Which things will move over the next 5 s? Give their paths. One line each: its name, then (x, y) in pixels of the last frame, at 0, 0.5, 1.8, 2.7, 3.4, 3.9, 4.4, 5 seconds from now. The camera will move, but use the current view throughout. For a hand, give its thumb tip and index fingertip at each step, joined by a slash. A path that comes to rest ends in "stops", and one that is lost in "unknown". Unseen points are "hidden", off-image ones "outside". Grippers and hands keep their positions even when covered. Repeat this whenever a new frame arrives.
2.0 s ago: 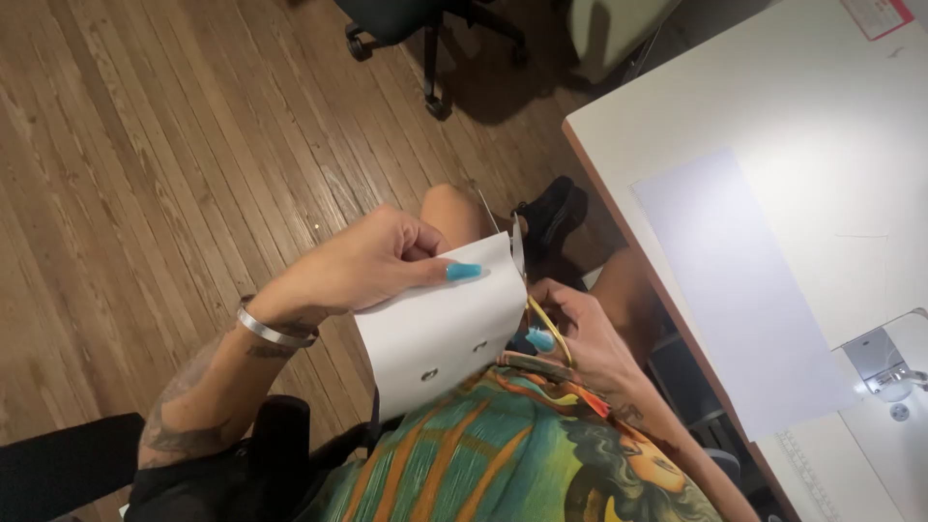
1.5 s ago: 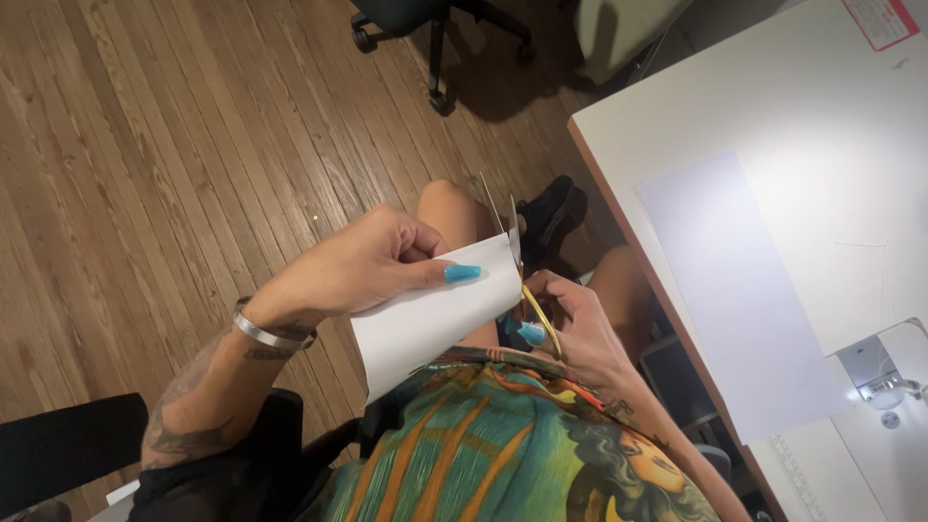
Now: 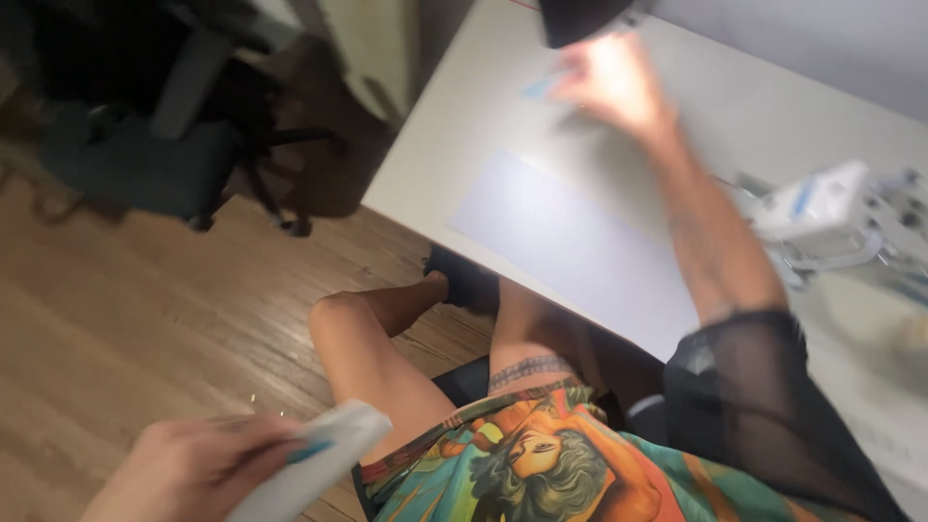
gold-handled scissors: (572, 72) (607, 87) stops
white fabric square with two eyelets: (319, 458) (594, 302) (689, 364) (659, 281) (654, 277) (653, 276) (651, 278) (666, 279)
left hand: (290, 453)/(302, 438) (549, 299)/(534, 281) (625, 314)/(646, 319) (605, 268)/(588, 284) (599, 264)/(585, 281) (602, 265)/(586, 280) (604, 272)/(584, 286) (640, 327)/(682, 283)
right hand: (555, 93)/(558, 83) (639, 336)/(640, 335) (705, 336)/(730, 300) (711, 306)/(731, 302) (703, 304)/(730, 304) (705, 304)/(738, 312) (696, 306)/(733, 313) (718, 346)/(752, 315)

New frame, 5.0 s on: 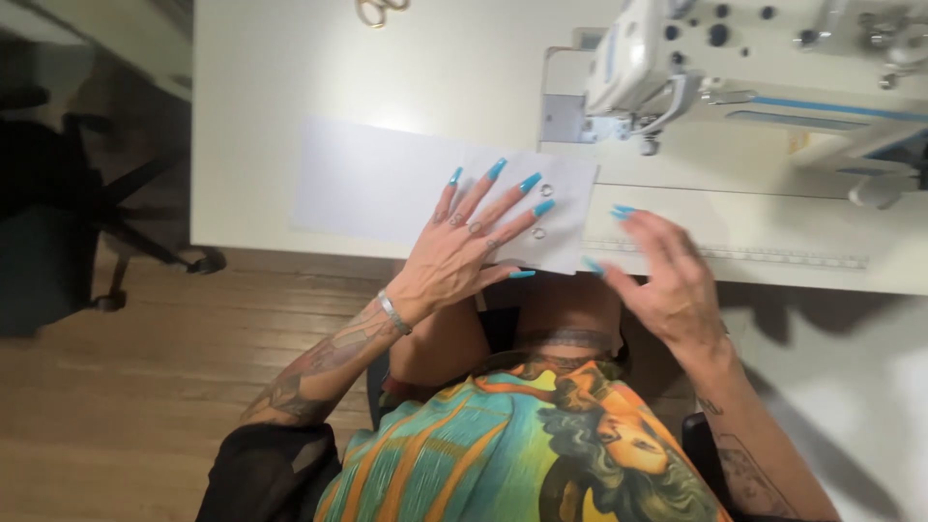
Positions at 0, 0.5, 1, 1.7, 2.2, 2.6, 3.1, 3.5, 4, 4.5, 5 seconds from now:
white fabric square with two eyelets: (528, 209) (537, 195) (518, 199) (524, 186) (524, 192) stops
long white fabric strip: (413, 186) (444, 164) (436, 186) (450, 162) (449, 172) (446, 178) (446, 180) (446, 180) (446, 184) stops
left hand: (522, 267)/(540, 210) (541, 255)/(549, 179) (462, 183)/(445, 130) (460, 177)/(448, 124) (457, 182)/(445, 132) (453, 190)/(438, 138) (453, 188)/(440, 139) (453, 188)/(440, 138) (451, 192)/(439, 142) stops
right hand: (602, 261)/(624, 219) (595, 256)/(608, 208) (567, 248)/(578, 182) (555, 256)/(550, 203) (573, 238)/(568, 193) (568, 239)/(569, 198) (566, 240)/(567, 200) stops

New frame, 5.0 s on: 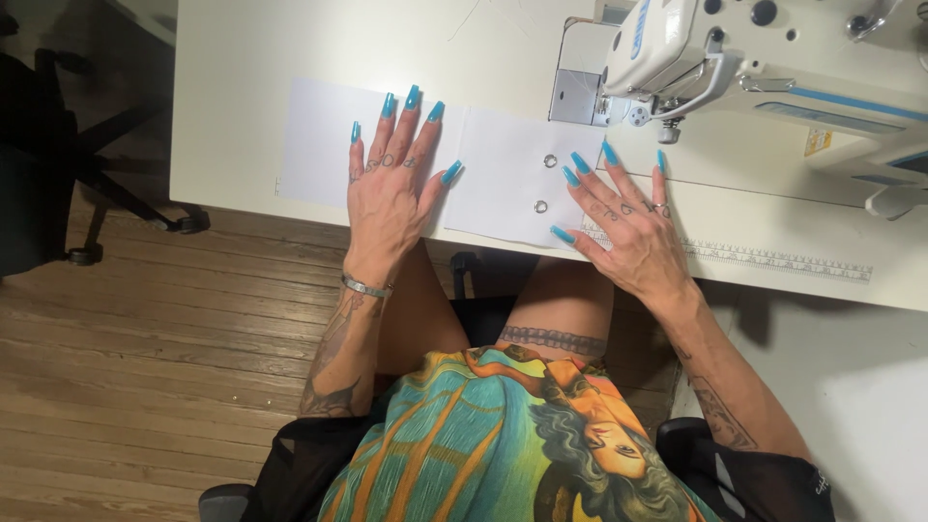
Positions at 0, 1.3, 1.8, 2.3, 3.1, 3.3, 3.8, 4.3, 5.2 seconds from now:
white fabric square with two eyelets: (521, 178) (548, 166) (546, 160) (542, 157) (542, 160) (543, 161) (535, 185) (534, 194) (531, 195)
long white fabric strip: (438, 161) (427, 149) (429, 145) (426, 136) (425, 141) (424, 142) (420, 169) (418, 179) (418, 182)
left hand: (446, 171)/(436, 112) (545, 193)/(558, 133) (542, 191)/(550, 131) (544, 182)/(552, 122) (546, 187)/(552, 125) (544, 188)/(554, 126) (540, 208)/(551, 148) (539, 221)/(549, 158) (539, 221)/(548, 160)
right hand: (562, 228)/(567, 184) (579, 213)/(577, 162) (582, 211)/(576, 159) (581, 203)/(576, 152) (586, 208)/(579, 155) (590, 216)/(582, 176) (597, 234)/(586, 202) (579, 264)/(570, 232) (580, 271)/(571, 241)

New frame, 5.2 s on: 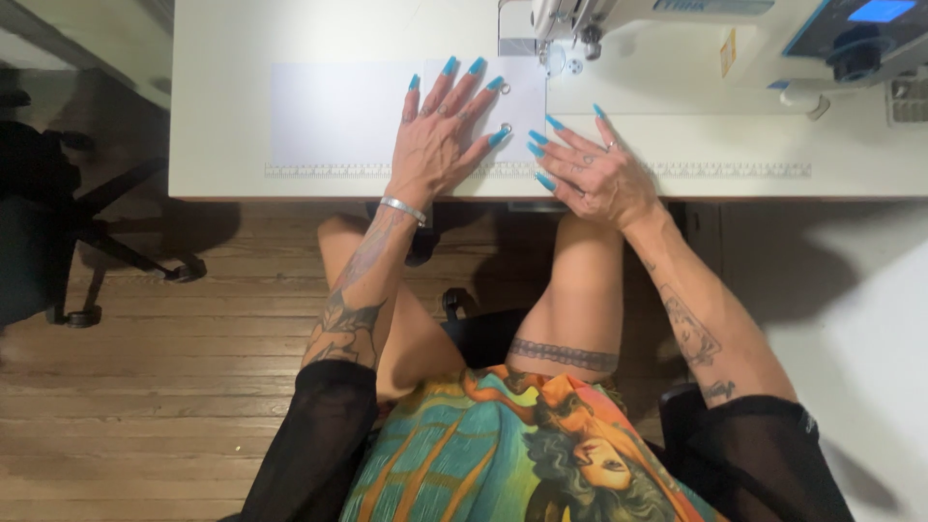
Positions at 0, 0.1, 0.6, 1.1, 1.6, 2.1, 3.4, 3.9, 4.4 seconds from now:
white fabric square with two eyelets: (490, 113) (491, 113) (484, 119) (484, 118) (491, 99) (490, 80) (497, 24) (494, 3) (495, 6)
long white fabric strip: (387, 113) (388, 115) (378, 119) (382, 120) (386, 101) (384, 84) (389, 25) (385, 4) outside
left hand: (501, 135)/(499, 79) (500, 134)/(498, 81) (501, 138)/(496, 83) (499, 136)/(496, 82) (497, 118)/(497, 66) (498, 102)/(494, 52) (499, 46)/outside (497, 23)/outside (497, 28)/outside
right hand: (549, 184)/(535, 158) (546, 188)/(537, 157) (534, 209)/(532, 162) (540, 207)/(534, 161) (539, 201)/(538, 142) (539, 179)/(538, 121) (546, 153)/(551, 116) (715, 92)/(766, 56) (728, 122)/(746, 99)

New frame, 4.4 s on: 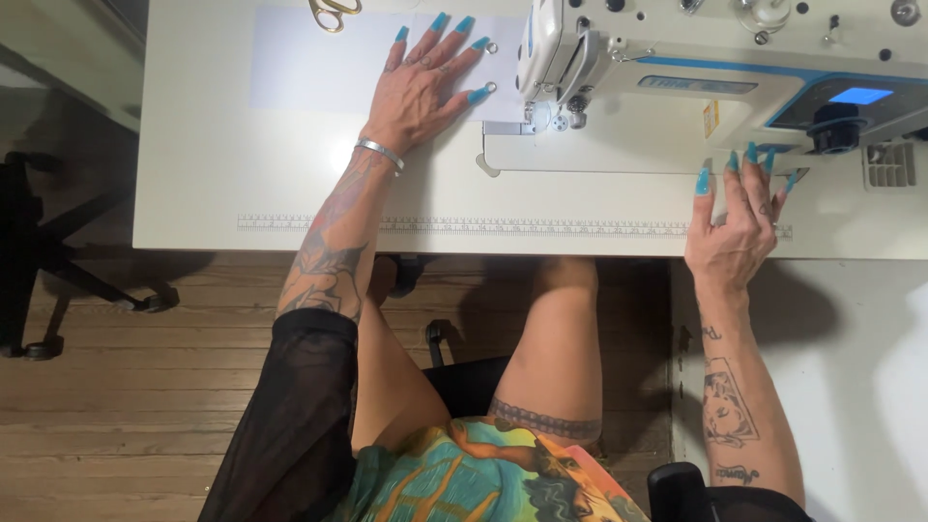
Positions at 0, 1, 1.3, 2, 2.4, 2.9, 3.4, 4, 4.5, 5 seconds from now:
white fabric square with two eyelets: (478, 70) (479, 47) (483, 41) (471, 75) (465, 100) (480, 162) (475, 160) (479, 152) stops
long white fabric strip: (365, 61) (369, 50) (370, 43) (373, 147) (411, 174) (482, 245) (480, 240) (484, 230) stops
left hand: (480, 92)/(483, 40) (485, 72)/(487, 15) (488, 69)/(487, 11) (478, 104)/(453, 60) (441, 160)/(433, 118) (488, 184)/(493, 137) (492, 182)/(500, 134) stops
right hand: (710, 191)/(726, 169) (699, 194)/(723, 163) (698, 198)/(723, 165) (617, 209)/(625, 168) (497, 262)/(498, 259) (513, 256)/(502, 274) (526, 199)/(542, 170) (511, 180)/(523, 148) stops

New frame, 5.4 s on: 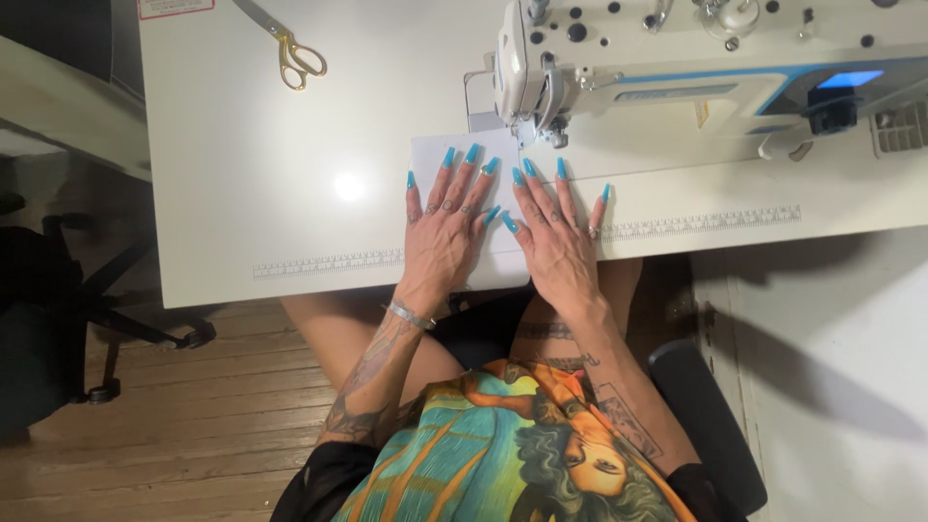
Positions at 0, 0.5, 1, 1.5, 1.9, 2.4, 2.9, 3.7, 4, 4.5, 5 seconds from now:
white fabric square with two eyelets: (473, 194) (480, 205) (467, 210) (475, 213) (478, 210) (479, 214) (478, 211) (472, 211) (472, 218) stops
long white fabric strip: (487, 264) (491, 271) (478, 272) (484, 281) (486, 280) (492, 280) (491, 279) (482, 278) (482, 285) stops
left hand: (488, 213)/(489, 170) (495, 244)/(491, 193) (397, 256)/(390, 226) (450, 274)/(452, 236) (441, 270)/(452, 236) (485, 272)/(494, 231) (473, 267)/(492, 234) (469, 268)/(484, 237) stops
right hand: (511, 221)/(517, 181) (564, 259)/(556, 222) (528, 284)/(525, 288) (531, 293)/(532, 287) (533, 292)/(536, 288) (536, 290)/(537, 284) (536, 292)/(537, 288) (525, 309)/(520, 264) (518, 323)/(519, 270) (518, 323)/(521, 273) (516, 319)/(521, 264)

